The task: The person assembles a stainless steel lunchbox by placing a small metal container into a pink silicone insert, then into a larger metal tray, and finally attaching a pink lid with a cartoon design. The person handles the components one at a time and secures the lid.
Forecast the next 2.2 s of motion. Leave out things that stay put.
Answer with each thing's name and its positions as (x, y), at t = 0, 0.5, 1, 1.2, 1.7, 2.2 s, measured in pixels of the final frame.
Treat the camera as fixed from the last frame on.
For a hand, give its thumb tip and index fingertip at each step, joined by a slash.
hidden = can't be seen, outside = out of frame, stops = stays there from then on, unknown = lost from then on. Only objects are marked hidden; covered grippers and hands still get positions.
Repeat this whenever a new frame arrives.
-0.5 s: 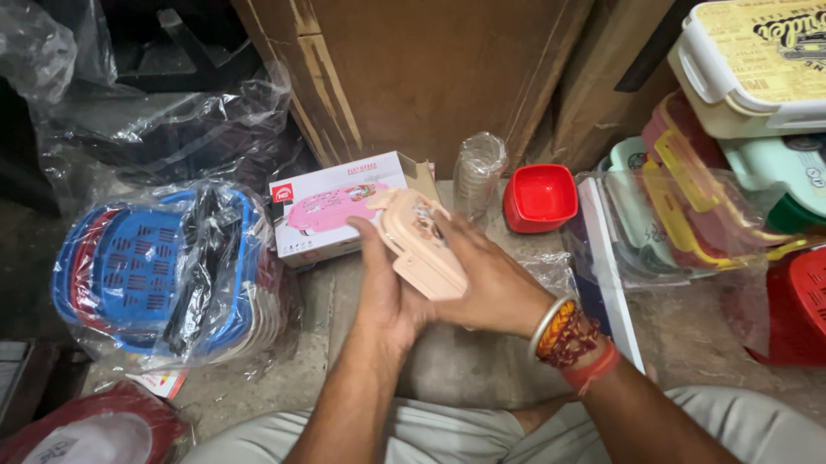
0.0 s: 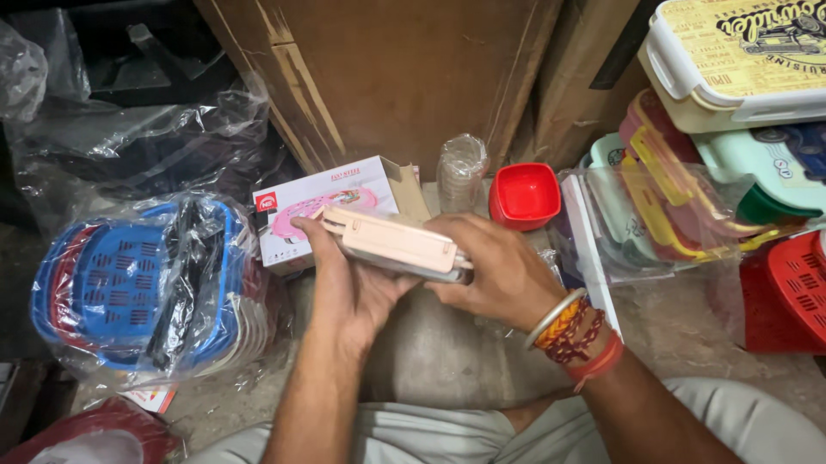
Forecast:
steel lunchbox with pink lid: (395, 245) (400, 253) (382, 247) (378, 248) (385, 242) (406, 230)
left hand: (296, 222)/(372, 202) (294, 210)/(335, 225) (254, 225)/(302, 226) (251, 225)/(302, 224) (252, 228)/(312, 225) (309, 224)/(324, 207)
right hand: (437, 292)/(430, 227) (436, 293)/(436, 230) (433, 286)/(441, 216) (433, 286)/(438, 220) (432, 277)/(441, 206) (453, 246)/(462, 184)

